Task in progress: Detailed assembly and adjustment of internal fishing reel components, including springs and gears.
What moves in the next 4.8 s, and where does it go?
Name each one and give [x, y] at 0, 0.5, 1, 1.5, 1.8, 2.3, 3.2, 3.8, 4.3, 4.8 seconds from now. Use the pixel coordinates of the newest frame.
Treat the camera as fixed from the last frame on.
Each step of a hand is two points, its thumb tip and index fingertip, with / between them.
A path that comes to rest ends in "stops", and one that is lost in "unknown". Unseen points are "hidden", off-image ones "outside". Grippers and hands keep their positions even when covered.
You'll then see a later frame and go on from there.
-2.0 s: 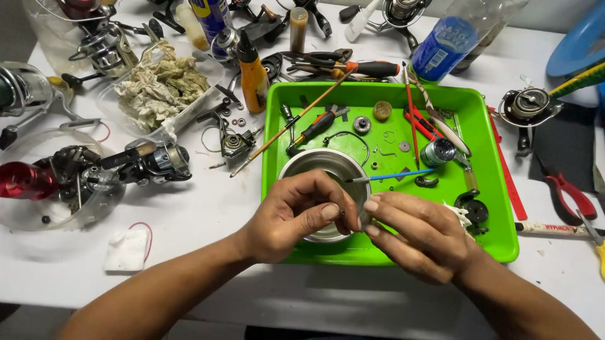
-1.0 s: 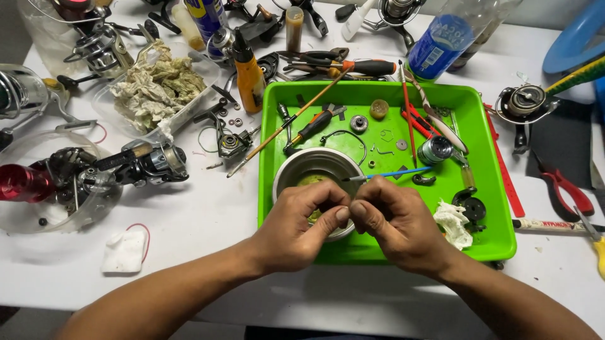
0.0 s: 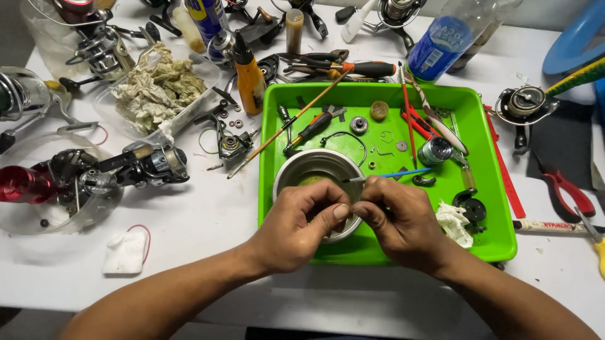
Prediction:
left hand: [349, 207]/[348, 219] [347, 205]/[348, 214] [348, 208]/[350, 213] [351, 210]/[353, 215] [350, 210]/[353, 213] [351, 210]/[354, 215] [343, 203]/[352, 207] [344, 203]/[347, 210] [350, 215]/[348, 222] [348, 216]/[347, 222]
right hand: [355, 202]/[362, 214] [351, 204]/[360, 217] [349, 201]/[355, 216] [348, 207]/[355, 219] [348, 206]/[356, 216] [348, 209]/[355, 219] [372, 191]/[372, 207] [370, 210]/[375, 209] [357, 222]/[363, 217] [357, 222]/[363, 216]

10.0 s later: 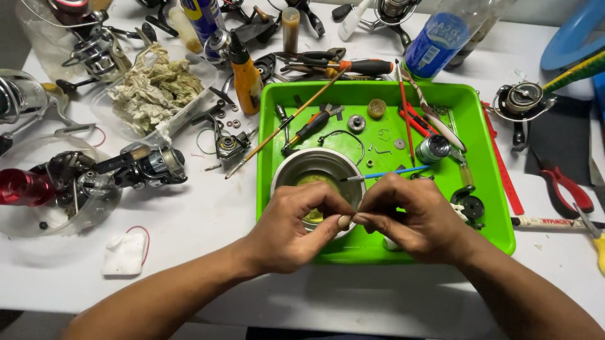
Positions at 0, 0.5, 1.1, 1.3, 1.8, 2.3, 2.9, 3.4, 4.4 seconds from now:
tiny metal wire spring: [353, 218] [352, 217] [352, 216] [353, 214] [352, 213] [352, 214] [351, 214] [365, 201] [352, 212]
right hand: [358, 218]/[358, 211] [358, 216]/[358, 211] [358, 215]/[358, 210] [361, 219]/[371, 205] [360, 218]/[369, 204] [359, 217]/[365, 203] [358, 218]/[366, 207] [376, 203]/[374, 185] [360, 217]/[365, 207]

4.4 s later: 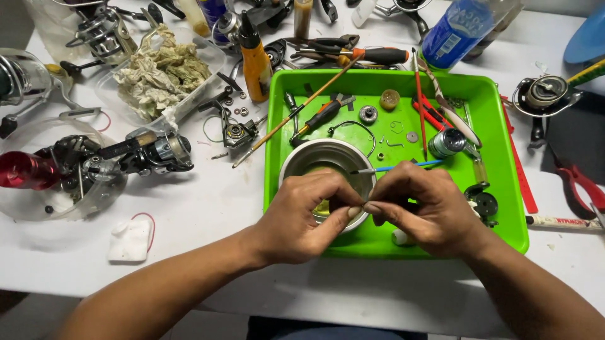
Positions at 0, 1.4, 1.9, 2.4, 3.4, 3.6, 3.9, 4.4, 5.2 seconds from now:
tiny metal wire spring: [363, 206] [366, 211] [365, 211] [367, 218] [367, 215] [368, 216] [367, 216] [369, 208] [365, 212]
left hand: [357, 210]/[356, 209] [359, 210]/[364, 210] [360, 208]/[366, 212] [362, 215]/[366, 218] [361, 210]/[363, 215] stops
right hand: [370, 211]/[376, 201] [371, 213]/[371, 207] [369, 213]/[369, 205] [369, 220]/[367, 213] [370, 217]/[369, 211] [369, 217]/[369, 212] [371, 218]/[369, 212] [376, 206]/[376, 203] [368, 210]/[368, 207]

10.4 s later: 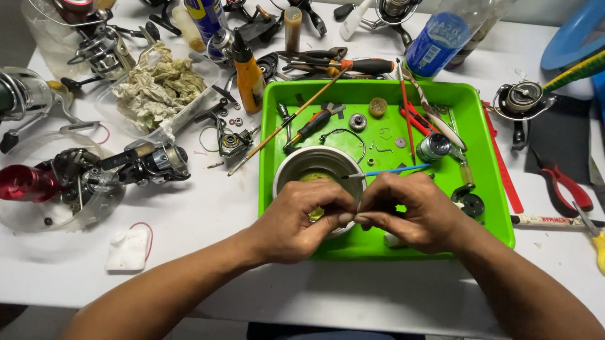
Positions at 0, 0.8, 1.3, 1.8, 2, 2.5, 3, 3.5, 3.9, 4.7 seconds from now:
right hand: [358, 217]/[354, 211] [361, 216]/[357, 212] [365, 212]/[362, 207] [359, 217]/[358, 210] [358, 215]/[356, 210] [361, 218]/[358, 210] [369, 207]/[367, 202] [361, 215]/[358, 209] [365, 208]/[365, 204] [364, 217]/[365, 214]

